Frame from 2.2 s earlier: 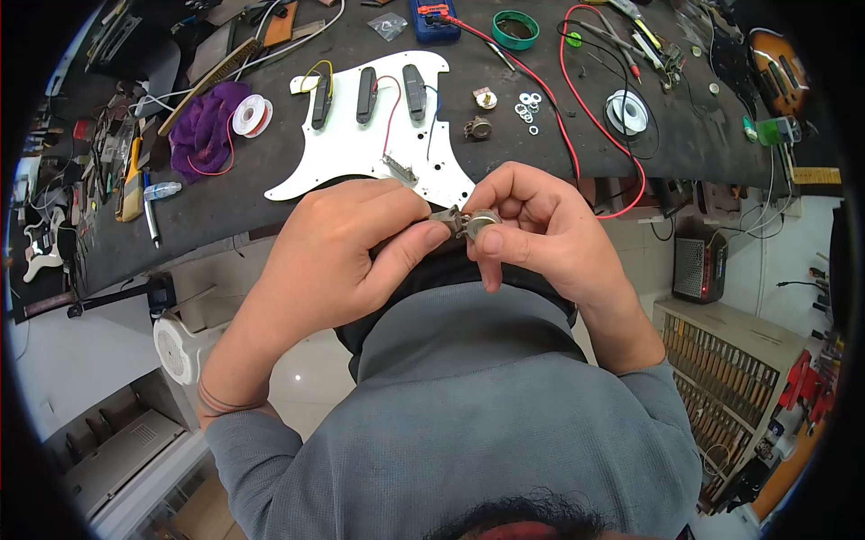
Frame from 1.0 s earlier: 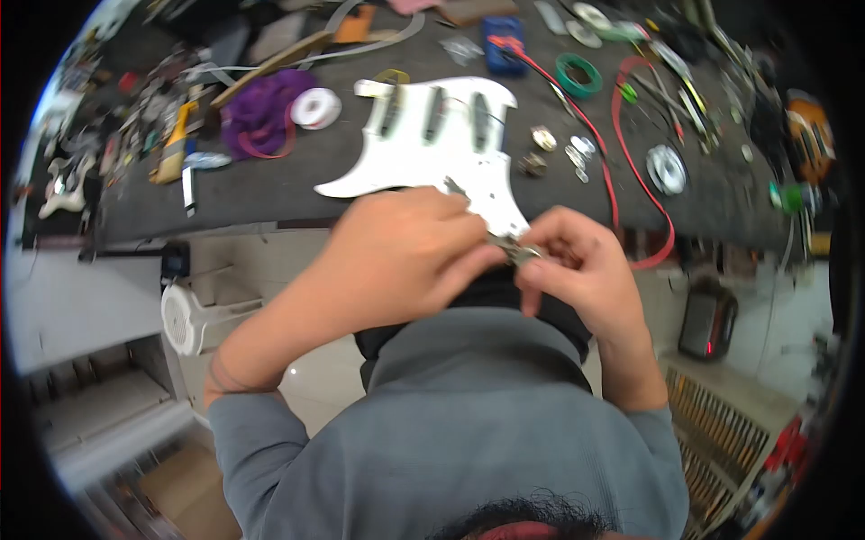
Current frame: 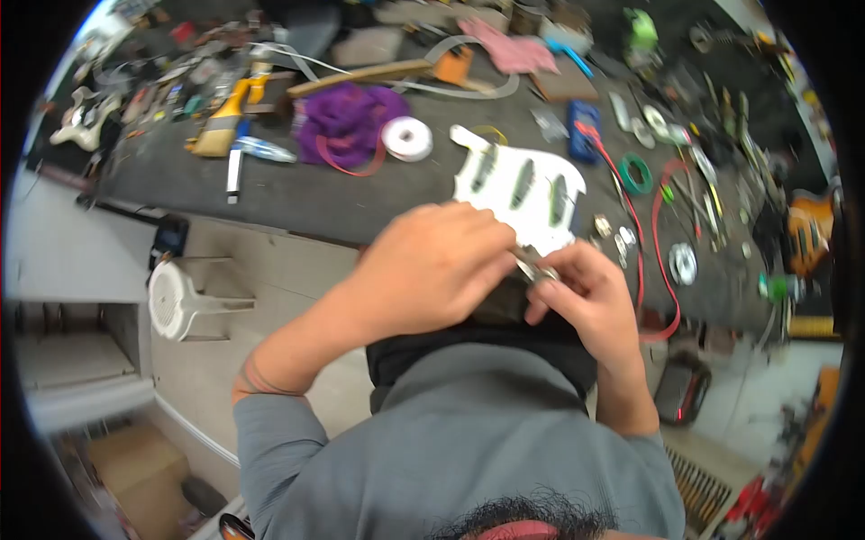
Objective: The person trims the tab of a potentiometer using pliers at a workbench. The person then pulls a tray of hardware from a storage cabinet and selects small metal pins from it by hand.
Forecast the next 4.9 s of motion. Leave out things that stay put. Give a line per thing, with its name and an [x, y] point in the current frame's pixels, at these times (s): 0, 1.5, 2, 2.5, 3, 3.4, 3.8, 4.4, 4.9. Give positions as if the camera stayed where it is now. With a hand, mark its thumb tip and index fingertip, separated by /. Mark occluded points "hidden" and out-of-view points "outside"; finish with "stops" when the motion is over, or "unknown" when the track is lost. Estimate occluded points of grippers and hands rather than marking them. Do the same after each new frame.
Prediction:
round metal potentiometer with brass shaft: [545, 275] [577, 312] [575, 311] [576, 311] [574, 309] [579, 305] [624, 314] [715, 311] [681, 329]
small metal cutting tool: [524, 261] [558, 300] [558, 299] [559, 300] [555, 298] [555, 291] hidden hidden hidden
left hand: [501, 263]/[502, 250] [541, 306]/[542, 300] [540, 303]/[539, 298] [543, 304]/[540, 299] [543, 303]/[533, 301] [537, 298]/[534, 288] [414, 122]/[414, 109] [650, 223]/[653, 221] [659, 318]/[661, 312]
right hand: [538, 287]/[536, 266] [575, 322]/[566, 302] [571, 323]/[565, 301] [571, 322]/[565, 302] [568, 321]/[565, 302] [572, 317]/[570, 298] [623, 324]/[615, 308] [715, 320]/[710, 303] [687, 351]/[693, 332]

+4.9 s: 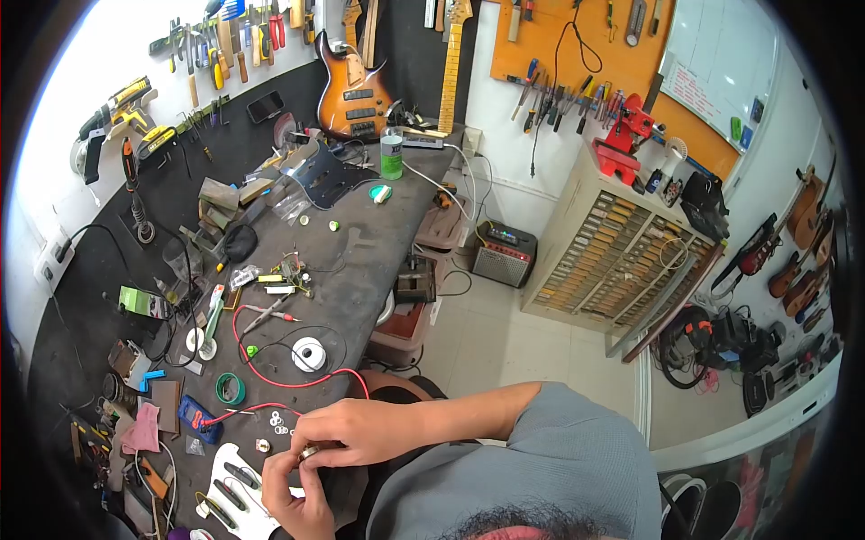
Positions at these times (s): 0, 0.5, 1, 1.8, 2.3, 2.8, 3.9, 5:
round metal potentiometer with brass shaft: [309, 451] [315, 462] [304, 480] [365, 452] [353, 481] [303, 510] hidden [446, 89]
left hand: [304, 463]/[298, 461] [307, 469]/[304, 465] [301, 491]/[293, 486] [350, 464]/[351, 460] [351, 499]/[339, 498] [312, 526]/[297, 524] [303, 146]/[301, 139] [384, 103]/[383, 101]
right hand: [314, 469]/[302, 454] [325, 472]/[306, 460] [312, 489]/[306, 481] [376, 472]/[359, 452] [366, 491]/[344, 477] [314, 519]/[293, 507] [286, 48]/[283, 54] [436, 89]/[434, 90]

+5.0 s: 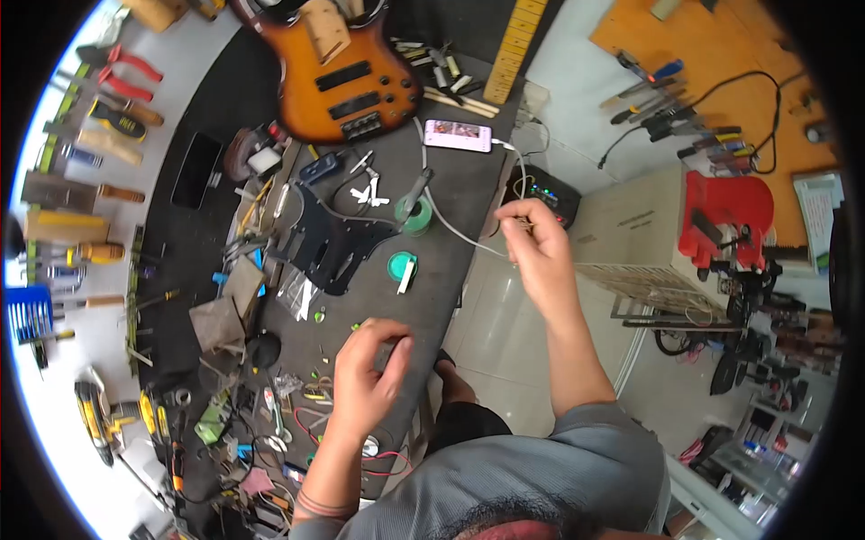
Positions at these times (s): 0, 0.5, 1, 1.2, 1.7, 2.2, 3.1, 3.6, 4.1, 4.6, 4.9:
round metal potentiometer with brass shaft: [522, 224] [532, 252] [499, 439] [475, 513] outside [487, 528] [409, 335] [436, 283] [433, 304] [442, 315] [454, 322]
left hand: [405, 341]/[402, 335] [401, 372]/[398, 369] [374, 497]/[366, 499] outside outside [490, 533]/[480, 537] [410, 355]/[398, 353] [432, 301]/[423, 298] [438, 322]/[429, 321] [447, 331]/[439, 330] [461, 330]/[449, 333]
right hand: [503, 220]/[496, 216] [513, 246]/[507, 244] [466, 427]/[453, 415] [449, 517]/[440, 515] outside [493, 530]/[451, 526] [419, 351]/[401, 338] [446, 294]/[434, 285] [447, 315]/[435, 303] [457, 320]/[444, 312] [465, 323]/[453, 314]

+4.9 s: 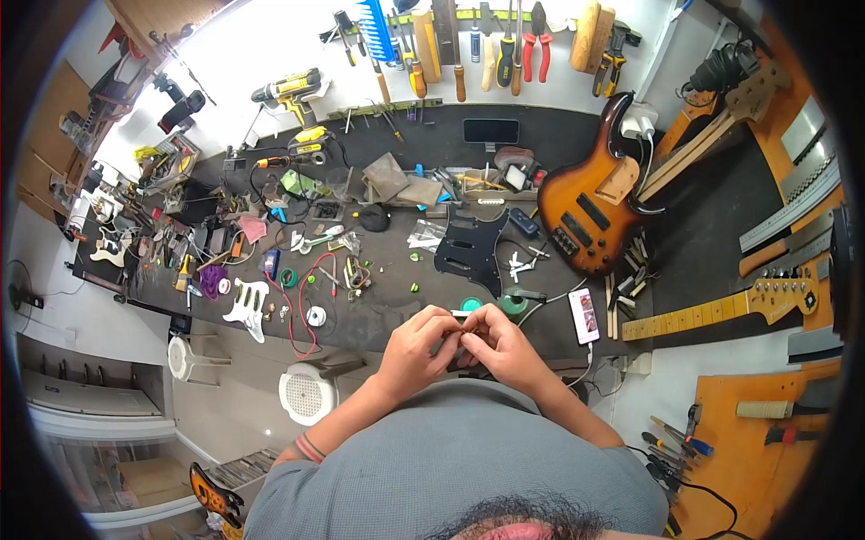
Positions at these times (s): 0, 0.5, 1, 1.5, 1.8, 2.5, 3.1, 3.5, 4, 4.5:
round metal potentiometer with brass shaft: [462, 331] [463, 334] [471, 335] [485, 313] hidden hidden hidden hidden hidden hidden
yellow-handled cutting pliers: hidden hidden hidden hidden hidden [533, 215] [535, 207] [532, 206] [525, 224] [517, 202]
left hand: [458, 336]/[456, 329] [456, 338]/[455, 333] [464, 338]/[463, 333] [454, 332]/[451, 329] [471, 336]/[467, 334] [406, 342]/[404, 341] [416, 346]/[413, 344] [425, 344]/[422, 342] [435, 335]/[432, 333] [437, 334]/[435, 333]
right hand: [463, 336]/[466, 330] [463, 342]/[465, 336] [474, 341]/[475, 336] [480, 322]/[488, 280] [538, 280]/[531, 270] [522, 243]/[533, 239] [522, 215]/[529, 219] [518, 210]/[525, 219] [525, 188]/[518, 195] [520, 177]/[516, 181]

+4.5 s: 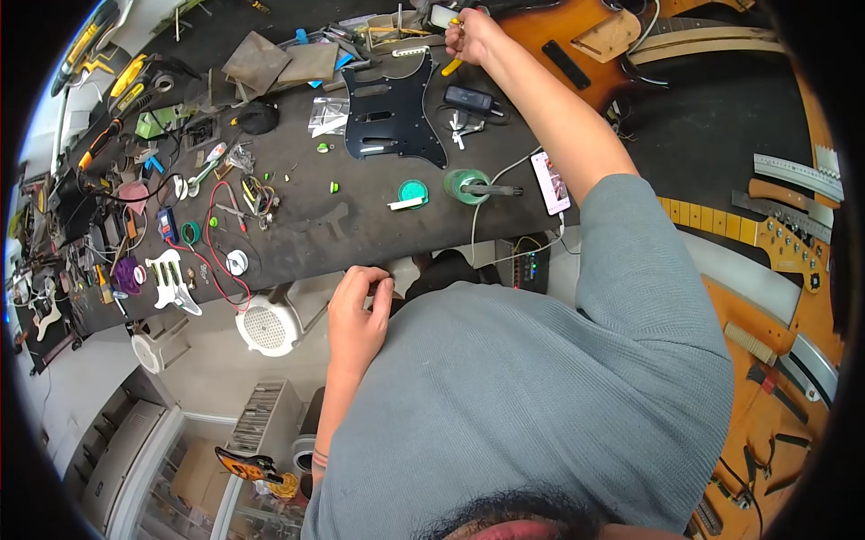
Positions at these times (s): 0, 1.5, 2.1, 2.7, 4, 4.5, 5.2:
round metal potentiometer with brass shaft: hidden [532, 80] hidden hidden [144, 412] [119, 370] [149, 337]
yellow-handled cutting pliers: [454, 51] [489, 72] [463, 46] [242, 188] [155, 422] [126, 378] [157, 345]
left hand: [387, 281]/[384, 281] [406, 262]/[400, 252] [404, 255]/[399, 245] [260, 160]/[259, 120] [169, 420]/[149, 407] [135, 375]/[126, 366] [168, 351]/[162, 340]
right hand: [454, 17]/[448, 23] [519, 53]/[512, 61] [486, 59]/[488, 54] [344, 195]/[333, 184] [149, 414]/[139, 409] [123, 373]/[116, 367] [154, 341]/[147, 334]

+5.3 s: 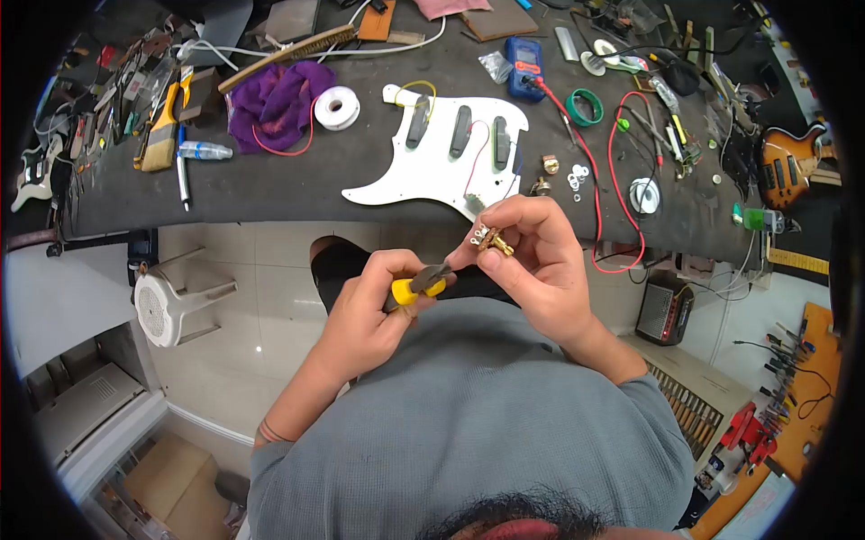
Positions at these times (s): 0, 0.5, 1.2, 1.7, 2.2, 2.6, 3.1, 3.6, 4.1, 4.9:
round metal potentiometer with brass shaft: [485, 238] [446, 296] [455, 332] [451, 317] [481, 298] [572, 150] [562, 136] stops
round metal potentiometer with brass shaft: [541, 186] [541, 186] [541, 186] [541, 186] [541, 186] [541, 186] [541, 186] [541, 190] [566, 218] [538, 254]
yellow-handled cutting pliers: [414, 288] [402, 320] [408, 347] [413, 332] [367, 328] [391, 316] [400, 300] [446, 287] [478, 298] [435, 296]
left hand: [429, 304]/[419, 268] [401, 327]/[394, 308] [408, 349]/[405, 333] [437, 337]/[421, 327] [393, 323]/[392, 322] [416, 313]/[412, 316] [422, 299]/[421, 295] [468, 286]/[465, 278] [498, 304]/[493, 287] [452, 298]/[450, 278]
right hand: [485, 261]/[484, 222] [444, 318]/[436, 298] [450, 346]/[446, 338] [452, 331]/[445, 322] [486, 322]/[475, 296] [580, 145]/[575, 140] [574, 144]/[573, 133] [549, 203]/[552, 187] [574, 232]/[564, 214] [538, 271]/[544, 245]

